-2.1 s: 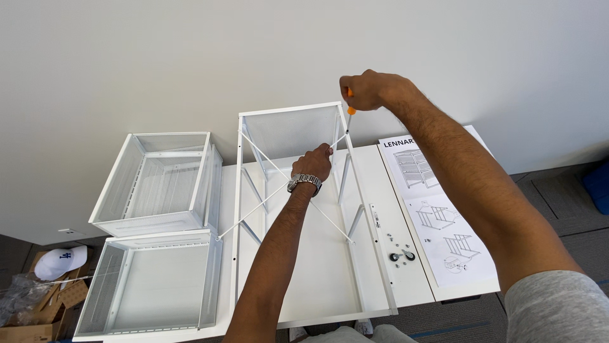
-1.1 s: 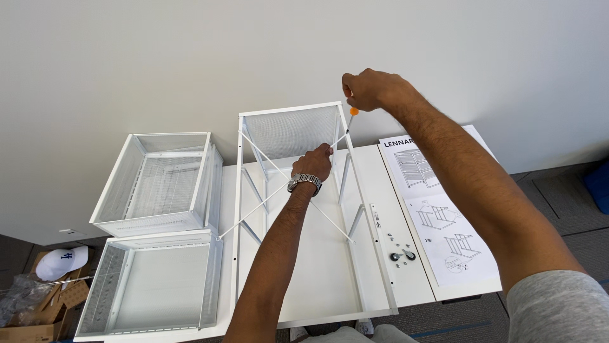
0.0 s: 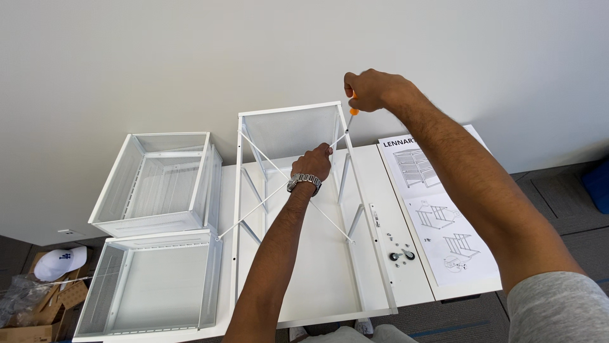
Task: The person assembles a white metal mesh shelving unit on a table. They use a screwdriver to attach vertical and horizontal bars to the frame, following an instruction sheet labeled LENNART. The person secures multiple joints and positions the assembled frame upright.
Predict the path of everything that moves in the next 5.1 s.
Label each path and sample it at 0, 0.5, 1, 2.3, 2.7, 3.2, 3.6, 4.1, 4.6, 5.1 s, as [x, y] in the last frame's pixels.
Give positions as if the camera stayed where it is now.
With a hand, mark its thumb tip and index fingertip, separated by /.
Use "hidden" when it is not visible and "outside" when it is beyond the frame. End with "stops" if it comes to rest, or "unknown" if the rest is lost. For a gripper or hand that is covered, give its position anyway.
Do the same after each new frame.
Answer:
orange-handled screwdriver: [354, 111] [355, 110] [348, 107] [409, 127] [423, 208] [407, 221] [408, 220] [407, 215] [413, 219] [413, 200]
white X-shaped cross brace: [288, 180] [288, 180] [288, 180] [287, 182] [282, 183] [276, 186] stops
small dark screw: [346, 131] [347, 131] [347, 131] [374, 154] [394, 223] [383, 234] [384, 233] [384, 228] [390, 233] hidden
left hand: [327, 148]/[328, 153] [328, 148]/[328, 152] [328, 148]/[329, 153] [328, 149]/[328, 154] [327, 149]/[326, 154] [325, 152]/[322, 154] [326, 151]/[322, 154] [325, 150]/[322, 154] [326, 151]/[322, 154] [326, 148]/[317, 138]
right hand: [356, 99]/[355, 92] [351, 91]/[357, 91] [337, 104]/[341, 94] [413, 120]/[413, 106] [428, 201]/[429, 193] [412, 212]/[414, 209] [413, 212]/[416, 210] [412, 206]/[414, 203] [418, 211]/[420, 209] [429, 199]/[423, 208]

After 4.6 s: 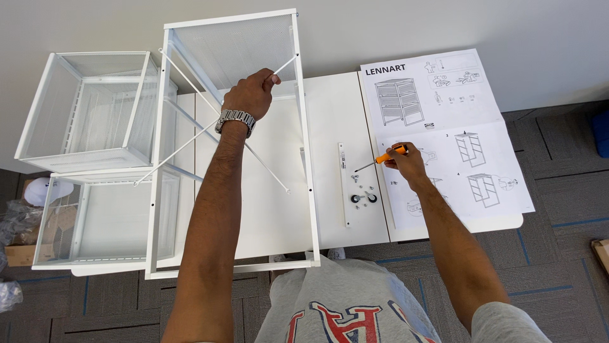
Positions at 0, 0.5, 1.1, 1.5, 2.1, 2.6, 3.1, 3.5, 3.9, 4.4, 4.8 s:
orange-handled screwdriver: [383, 158] [381, 137] [325, 116] [256, 136] [277, 124] [507, 113] [464, 173] [462, 182] [472, 181] [398, 168] [328, 165]
white X-shaped cross brace: [220, 117] [218, 121] [215, 116] [226, 113] [231, 79] [462, 48] [432, 155] [432, 166] stops
left hand: [274, 75]/[274, 79] [273, 71]/[264, 58] [165, 77]/[171, 60] [211, 138]/[208, 133] [206, 115]/[211, 114] [397, 92]/[399, 91] [408, 181]/[408, 179] [407, 190]/[414, 191] [415, 197]/[410, 183] [402, 281]/[419, 267] [155, 180]/[138, 164]
right hand: [388, 149]/[392, 147] [399, 137]/[392, 146] [307, 120]/[309, 119] [247, 148]/[261, 143] [279, 139]/[275, 131] [490, 116]/[501, 109] [459, 180]/[460, 174] [456, 188]/[463, 184] [464, 186]/[469, 184] [385, 170]/[378, 167] [305, 167]/[314, 172]

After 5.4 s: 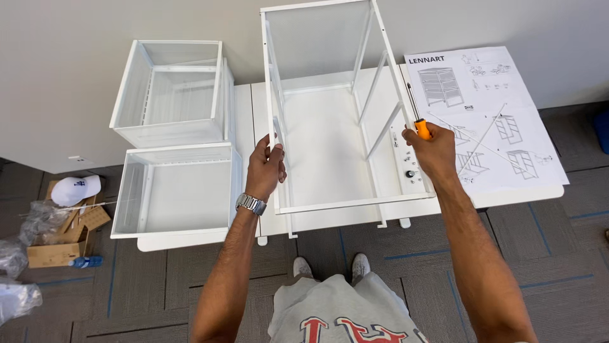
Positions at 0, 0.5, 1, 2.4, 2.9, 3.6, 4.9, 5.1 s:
orange-handled screwdriver: [420, 122] [421, 126] [429, 124] [406, 152] [419, 154] [450, 148] [439, 119] [442, 119]
white metal shelving frame: [335, 116] [337, 118] [339, 116] [317, 110] [323, 117] [340, 131] stops
left hand: [278, 147]/[275, 137] [281, 151]/[279, 140] [280, 145]/[278, 140] [359, 83]/[338, 63] [390, 104]/[372, 84] [420, 112]/[403, 96] [284, 109]/[276, 97] [282, 110]/[273, 100]
right hand: [405, 135]/[410, 141] [409, 138]/[410, 143] [419, 128]/[412, 142] [395, 154]/[395, 160] [405, 159]/[403, 163] [424, 161]/[434, 165] [423, 121]/[423, 134] [421, 127]/[421, 124]

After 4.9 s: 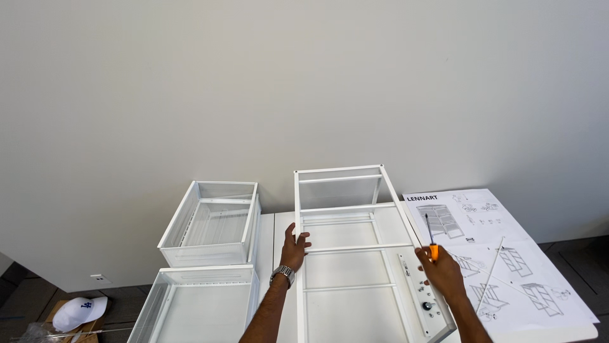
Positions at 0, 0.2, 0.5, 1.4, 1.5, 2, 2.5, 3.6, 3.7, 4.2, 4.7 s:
orange-handled screwdriver: [433, 246] [435, 246] [436, 248] [379, 218] [370, 218] [343, 181] [308, 161] [290, 156] stops
white metal shelving frame: [354, 252] [352, 255] [352, 257] [347, 249] [348, 250] [351, 248] [347, 237] stops
left hand: [302, 235]/[295, 224] [300, 235]/[292, 227] [299, 239]/[290, 231] [295, 207]/[290, 203] [297, 204]/[291, 201] [294, 192]/[299, 194] stops
right hand: [419, 248]/[423, 259] [419, 252]/[419, 250] [421, 254]/[428, 261] [389, 222]/[379, 218] [378, 222]/[370, 213] [346, 178]/[348, 177] [310, 155]/[316, 152] [289, 153]/[291, 147] [288, 153]/[290, 146] [280, 148]/[287, 150] [289, 158]/[289, 157]

